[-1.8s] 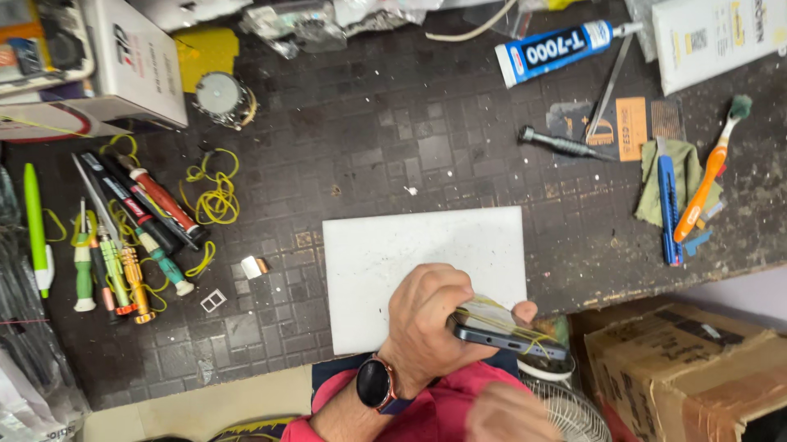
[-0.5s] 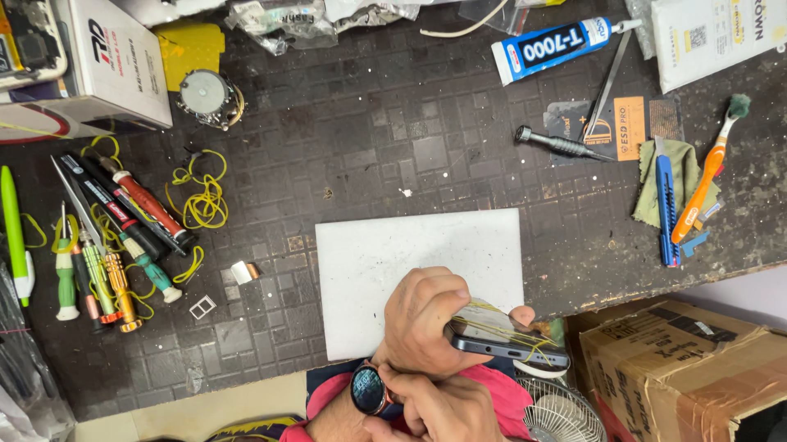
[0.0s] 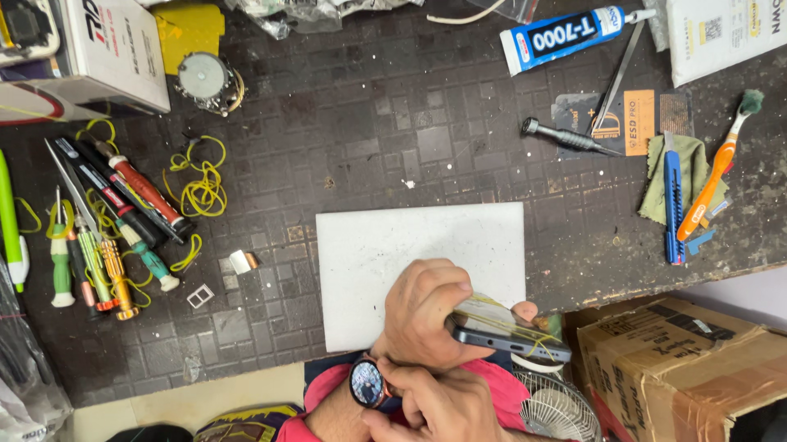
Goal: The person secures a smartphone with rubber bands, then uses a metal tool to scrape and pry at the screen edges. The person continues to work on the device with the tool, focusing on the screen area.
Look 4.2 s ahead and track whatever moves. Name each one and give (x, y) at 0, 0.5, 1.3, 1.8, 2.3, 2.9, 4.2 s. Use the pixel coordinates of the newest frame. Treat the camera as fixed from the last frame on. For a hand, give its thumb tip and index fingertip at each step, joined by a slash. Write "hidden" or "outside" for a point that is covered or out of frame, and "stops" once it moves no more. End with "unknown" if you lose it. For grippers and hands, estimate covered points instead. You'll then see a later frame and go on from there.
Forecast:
dark smartphone with yellow rubber bands: (507, 335) (502, 320) (499, 313) (500, 286) (522, 332) (462, 359) (462, 336)
metal tweezers: (617, 77) (617, 77) (617, 77) (617, 77) (617, 77) (617, 77) (656, 68)
left hand: (535, 315)/(463, 288) (532, 313)/(462, 274) (526, 309)/(459, 271) (515, 309)/(458, 254) (523, 341)/(469, 292) (488, 339)/(453, 282) (492, 335)/(473, 275)
right hand: (371, 414)/(387, 368) (400, 417)/(410, 375) (633, 367)/(629, 346) (568, 367)/(558, 359) (465, 345)/(480, 324) (472, 348)/(474, 328) (677, 111)/(666, 99)

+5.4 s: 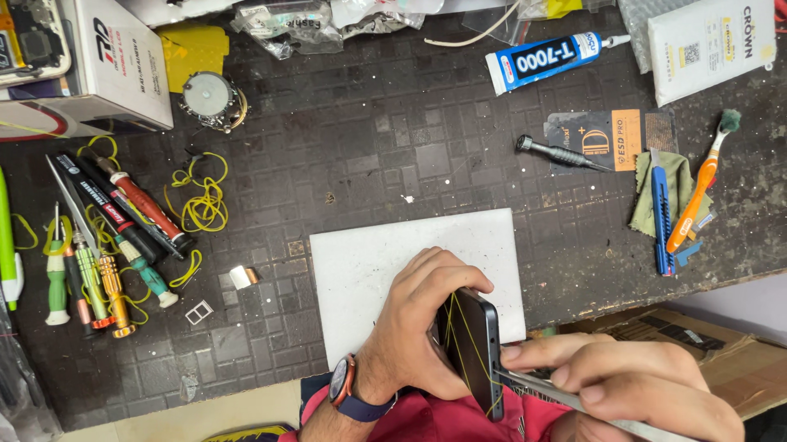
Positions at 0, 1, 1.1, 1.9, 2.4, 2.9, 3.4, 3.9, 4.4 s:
dark smartphone with yellow rubber bands: (476, 350) (479, 348) (482, 350) (485, 359) (487, 361) (489, 358) (487, 364) (484, 356) (472, 355)
metal tweezers: (590, 409) (509, 402) (513, 405) (563, 409) (594, 423) (640, 392) (625, 366) (547, 396) (502, 413)
left hand: (491, 357)/(481, 288) (496, 354)/(481, 288) (494, 355)/(482, 289) (493, 363)/(486, 297) (496, 367)/(490, 301) (497, 363)/(485, 299) (493, 365)/(488, 301) (493, 359)/(484, 293) (497, 352)/(476, 295)
right hand: (563, 387)/(607, 379) (516, 412)/(532, 407) (524, 413)/(530, 400) (575, 417)/(603, 416) (524, 400)/(550, 395) (578, 394)/(546, 372) (568, 388)/(534, 362) (521, 427)/(529, 386) (497, 395)/(510, 386)

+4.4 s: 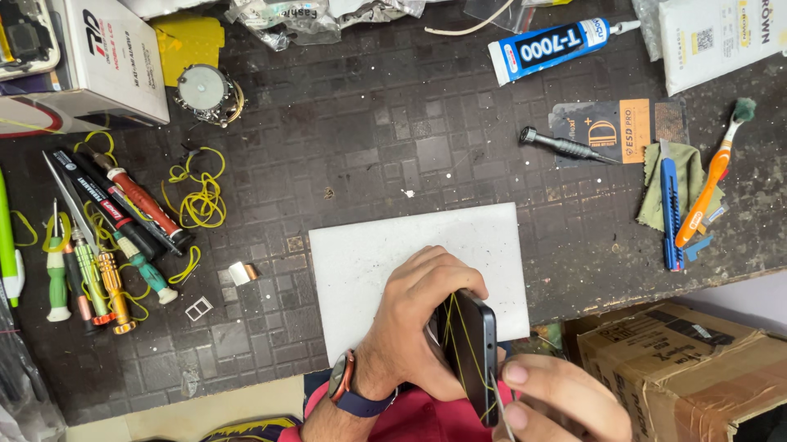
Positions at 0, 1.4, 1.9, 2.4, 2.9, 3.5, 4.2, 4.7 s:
dark smartphone with yellow rubber bands: (473, 355) (478, 365) (476, 365) (479, 361) (482, 350) (477, 351) (472, 359) (416, 359)
metal tweezers: (503, 415) (575, 423) (607, 398) (646, 368) (634, 371) outside (510, 410) hidden
left hand: (499, 351)/(478, 294) (497, 362)/(482, 299) (491, 371)/(484, 304) (490, 364)/(485, 296) (493, 355)/(481, 287) (494, 361)/(473, 292) (486, 358)/(468, 296) (436, 377)/(410, 301)
right hand: (499, 395)/(512, 386) (632, 434)/(619, 413) (555, 420)/(559, 408) (540, 375)/(555, 356) (524, 375)/(535, 354) (495, 399)/(520, 399) (508, 413)/(531, 392) (449, 390)/(472, 379)

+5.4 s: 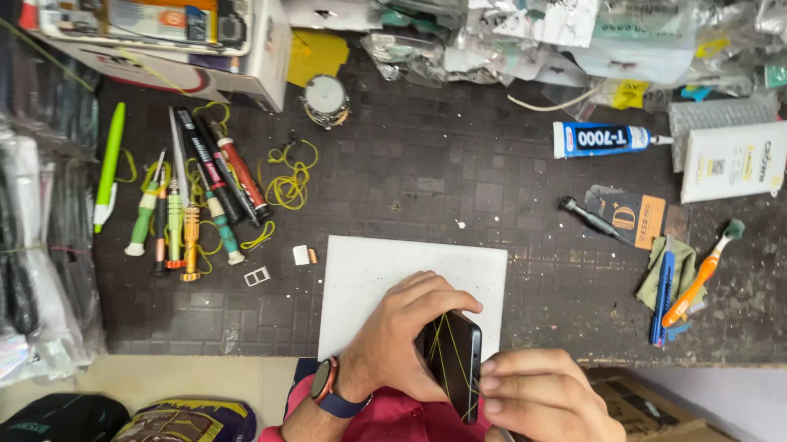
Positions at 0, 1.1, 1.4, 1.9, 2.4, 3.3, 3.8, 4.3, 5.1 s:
dark smartphone with yellow rubber bands: (455, 365) (457, 362) (458, 366) (449, 362) (449, 362) (445, 359) (447, 357) (455, 352) (474, 333)
metal tweezers: hidden outside (553, 375) (577, 355) (564, 363) (513, 386) (513, 381) (599, 290) (592, 186)
white foam pad: (412, 306) (412, 306) (412, 306) (412, 306) (412, 306) (412, 306) (412, 306) (412, 306) (424, 287)
left hand: (471, 386)/(473, 310) (475, 375)/(467, 314) (470, 384)/(466, 319) (474, 385)/(464, 322) (469, 388)/(463, 322) (467, 380)/(462, 320) (468, 378)/(461, 316) (480, 385)/(467, 311) (474, 419)/(488, 309)
right hand: (472, 417)/(492, 401) (514, 410)/(509, 382) (507, 379)/(511, 361) (520, 377)/(526, 348) (501, 368)/(510, 347) (469, 369)/(473, 358) (467, 372)/(474, 355) (561, 331)/(545, 295) (559, 203)/(554, 197)

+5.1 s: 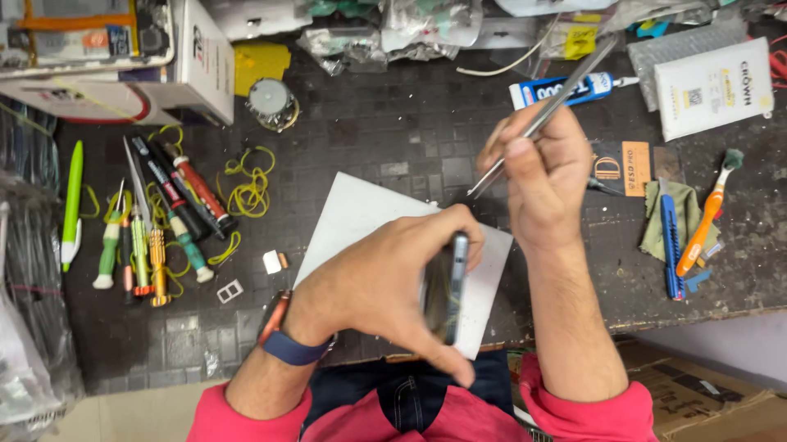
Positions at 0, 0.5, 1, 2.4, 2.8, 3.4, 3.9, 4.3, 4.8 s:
dark smartphone with yellow rubber bands: (448, 289) (394, 291) (413, 325) (412, 311) (433, 316) (427, 320) (429, 321) (419, 312) (412, 299)
metal tweezers: (541, 119) (445, 125) (400, 151) (481, 113) (528, 75) (526, 261) (513, 271) (424, 315) (434, 304)
white foam pad: (403, 265) (406, 263) (412, 288) (418, 302) stops
left hand: (461, 380)/(458, 261) (382, 387)/(401, 277) (402, 373)/(419, 313) (389, 332)/(423, 305) (409, 330)/(433, 304) (402, 331)/(434, 306) (403, 332)/(430, 306) (399, 331)/(415, 306) (393, 327)/(409, 300)
right hand: (511, 142)/(510, 142) (431, 148)/(423, 151) (402, 180)/(393, 188) (465, 124)/(451, 128) (536, 47)/(499, 52) (476, 295)/(474, 288) (467, 310)/(470, 298) (475, 335)/(442, 316) (469, 343)/(445, 314)

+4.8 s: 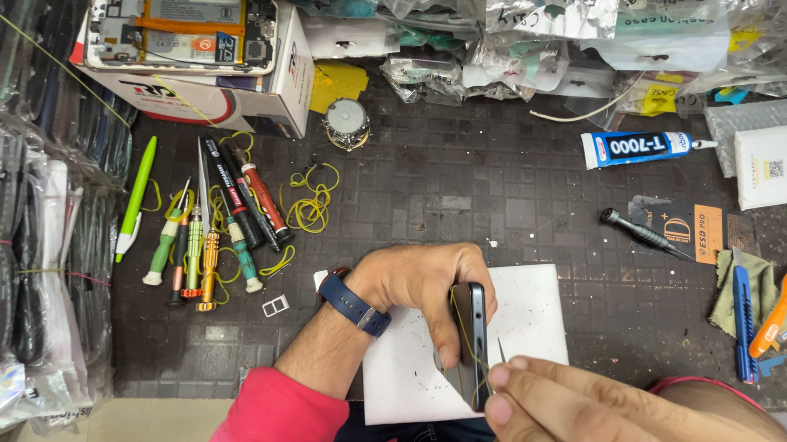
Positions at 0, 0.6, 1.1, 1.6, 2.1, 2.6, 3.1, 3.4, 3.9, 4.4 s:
dark smartphone with yellow rubber bands: (470, 345) (485, 374) (481, 377) (482, 377) (465, 342) (460, 341) (469, 383) (463, 378) (477, 361) (461, 354)
metal tweezers: (503, 356) (648, 342) (633, 332) (628, 401) (639, 395) (654, 388) (677, 376) (684, 335) (644, 215) (743, 375)
left hand: (448, 374)/(465, 345) (458, 387)/(479, 361) (453, 394)/(464, 362) (453, 396)/(458, 359) (450, 387)/(463, 354) (443, 379)/(464, 356) (443, 400)/(455, 361) (439, 399)/(448, 358) (449, 382)/(462, 342) (445, 366)/(474, 333)
right hand: (542, 405)/(518, 369) (577, 365)/(594, 351) (557, 360)/(572, 345) (581, 434)/(583, 423) (546, 416)/(532, 397) (523, 407)/(497, 385) (558, 307)/(570, 280) (596, 302)/(603, 288) (591, 245)/(582, 212) (639, 350)/(647, 346)

